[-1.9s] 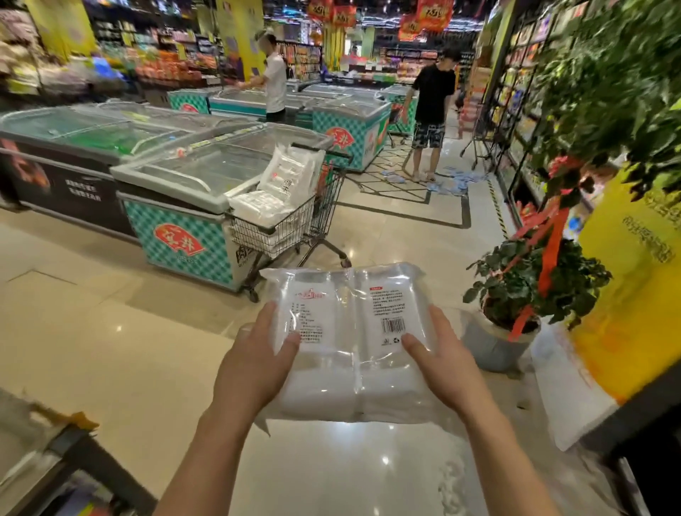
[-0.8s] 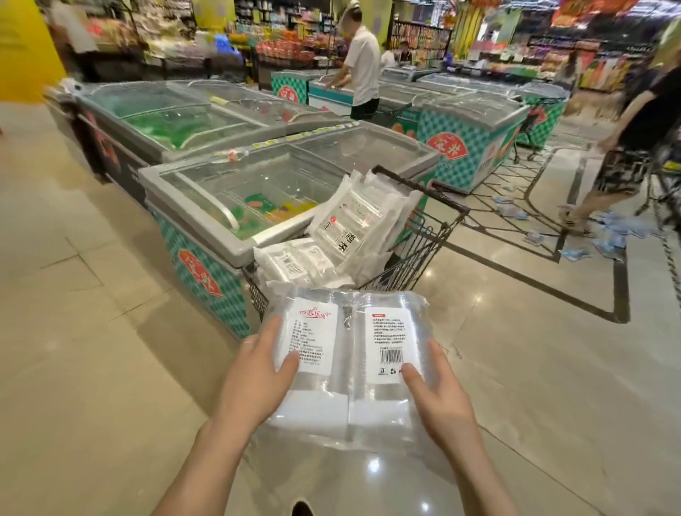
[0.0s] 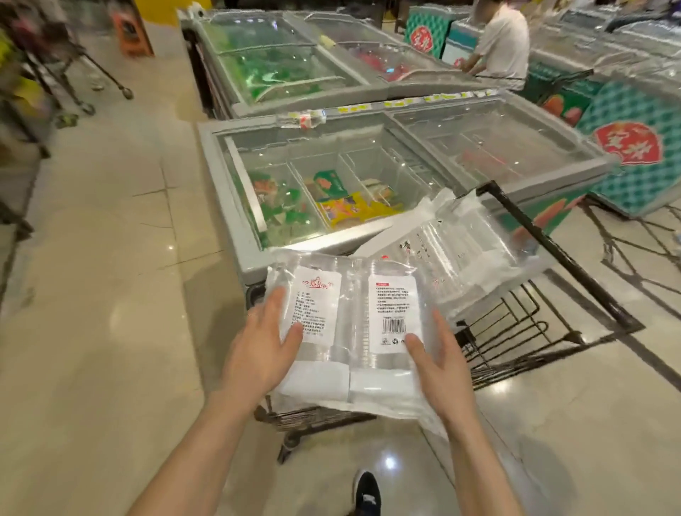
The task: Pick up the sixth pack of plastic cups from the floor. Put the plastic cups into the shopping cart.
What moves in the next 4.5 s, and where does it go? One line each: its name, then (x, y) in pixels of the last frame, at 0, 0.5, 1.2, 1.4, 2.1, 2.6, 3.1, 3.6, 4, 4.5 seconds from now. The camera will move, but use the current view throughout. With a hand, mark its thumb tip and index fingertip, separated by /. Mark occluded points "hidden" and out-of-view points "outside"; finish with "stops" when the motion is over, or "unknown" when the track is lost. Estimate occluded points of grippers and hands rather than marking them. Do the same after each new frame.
small clear pack of plastic cups: (351, 335) (357, 255) (346, 362) (345, 366) (354, 356) (354, 356) hidden hidden hidden hidden
left hand: (298, 319)/(279, 280) (303, 305)/(287, 283) (309, 316)/(303, 307) (311, 322)/(304, 313) (300, 283)/(287, 265) outside unknown
right hand: (407, 334)/(434, 301) (403, 274)/(404, 234) (349, 384)/(336, 353) (345, 388)/(340, 358) (326, 278)/(327, 259) (16, 333)/(28, 263) unknown

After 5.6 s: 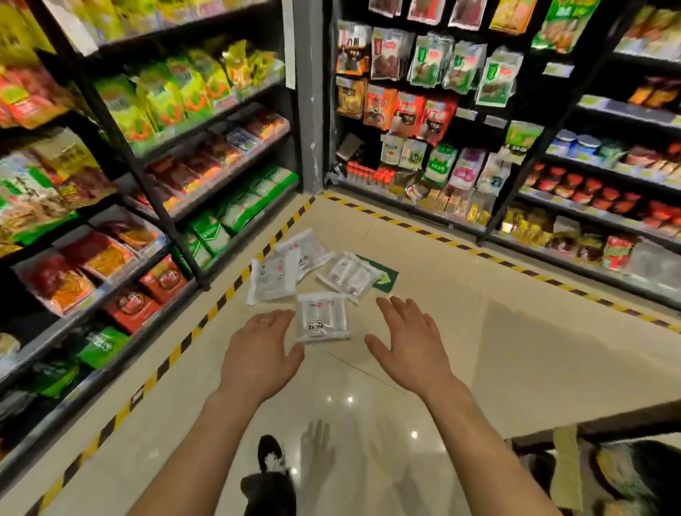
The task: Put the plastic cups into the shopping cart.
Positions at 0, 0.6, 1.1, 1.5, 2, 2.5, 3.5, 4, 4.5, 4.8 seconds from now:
100-piece pack of plastic cups: (322, 316) (322, 316) (322, 316) (322, 313) (329, 238) (337, 100) (145, 175) hidden hidden hidden
left hand: (302, 342)/(291, 309) (294, 246)/(289, 239) (308, 297)/(301, 291) (306, 316)/(296, 307) (312, 239)/(300, 231) (312, 99)/(297, 86) (126, 206)/(17, 210) unknown
right hand: (368, 332)/(380, 294) (327, 243)/(337, 234) (333, 297)/(340, 290) (337, 314)/(346, 304) (347, 239)/(359, 231) (364, 97)/(378, 84) (172, 132)/(129, 84) unknown

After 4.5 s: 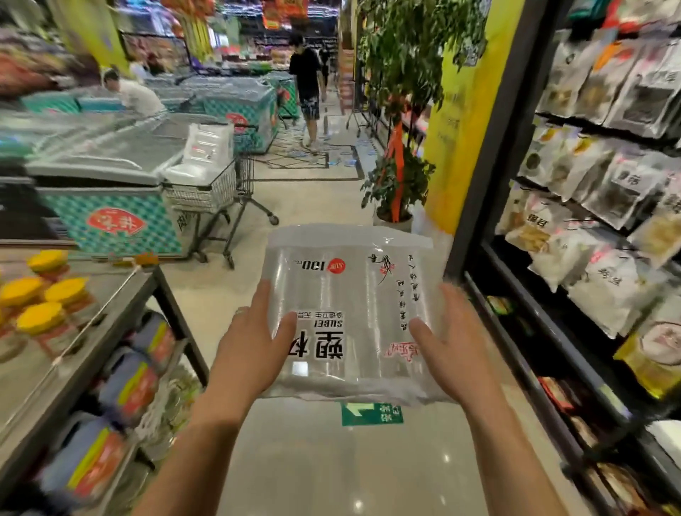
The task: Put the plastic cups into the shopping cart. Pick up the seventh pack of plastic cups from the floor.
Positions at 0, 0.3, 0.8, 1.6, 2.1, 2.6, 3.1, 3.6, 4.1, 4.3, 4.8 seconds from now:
100-piece pack of plastic cups: (351, 314) (321, 223) (258, 166) (246, 127) (231, 123) (203, 127) (188, 141) (190, 160) (192, 161) (192, 161) hidden
left hand: (293, 308)/(267, 269) (277, 219)/(254, 199) (227, 166)/(213, 148) (229, 125)/(217, 115) (216, 122)/(206, 114) (191, 127)/(180, 123) (183, 140)/(169, 137) (189, 159)/(175, 159) (179, 145)/(168, 146) (167, 136)/(152, 136) (175, 130)/(161, 132)
right hand: (414, 318)/(436, 279) (360, 216)/(372, 194) (284, 154)/(291, 143) (262, 123)/(263, 118) (242, 116)/(247, 116) (214, 121)/(218, 118) (198, 137)/(197, 134) (199, 154)/(196, 152) (186, 142)/(180, 140) (171, 131)/(163, 129) (165, 124)/(146, 122)

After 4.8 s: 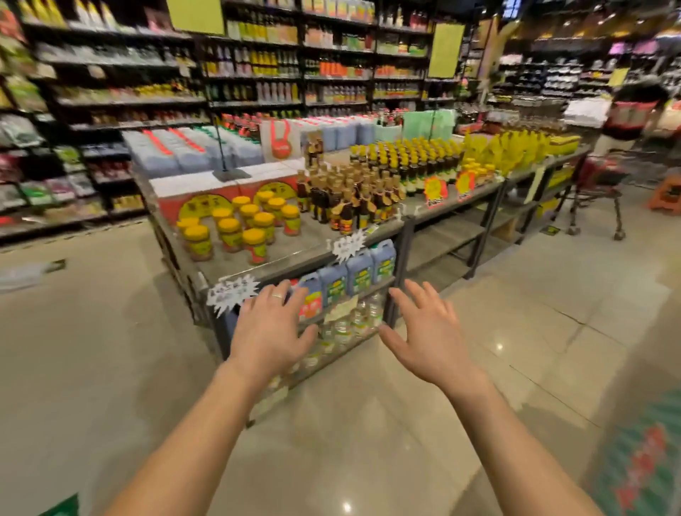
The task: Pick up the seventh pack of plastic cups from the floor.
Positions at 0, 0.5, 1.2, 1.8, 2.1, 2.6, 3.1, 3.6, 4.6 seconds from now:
left hand: (317, 324)/(305, 289) (82, 299)/(66, 283) outside outside outside outside outside outside outside
right hand: (379, 324)/(390, 288) (136, 282)/(146, 255) (11, 207)/(18, 198) outside outside outside outside outside (22, 270)/(37, 264)

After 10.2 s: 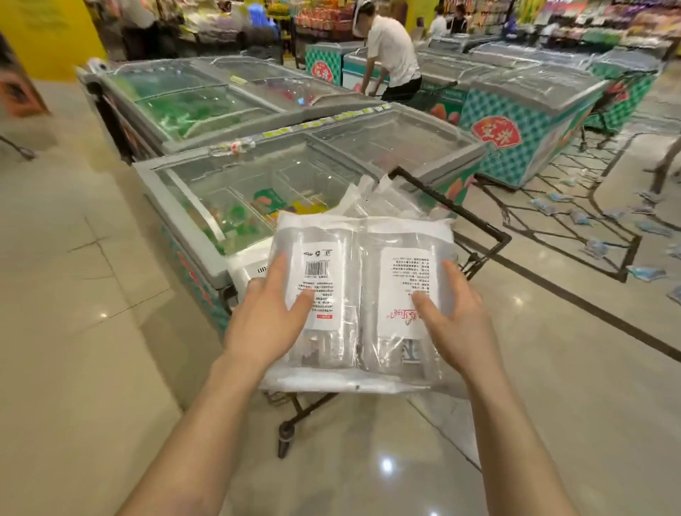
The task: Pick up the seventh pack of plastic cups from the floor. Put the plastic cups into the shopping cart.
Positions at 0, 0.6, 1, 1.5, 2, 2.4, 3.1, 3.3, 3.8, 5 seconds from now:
clear pack of plastic cups with two white labels: (360, 302) (305, 226) (289, 230) (294, 245) (287, 254) (287, 254) hidden hidden hidden hidden
left hand: (309, 285)/(285, 243) (275, 233)/(253, 214) (264, 234)/(242, 222) (274, 252)/(248, 242) (228, 212)/(194, 209) (9, 392)/outside unknown
right hand: (418, 292)/(448, 255) (338, 217)/(349, 197) (313, 221)/(319, 206) (312, 234)/(317, 220) (248, 196)/(238, 179) (62, 343)/(8, 316) unknown

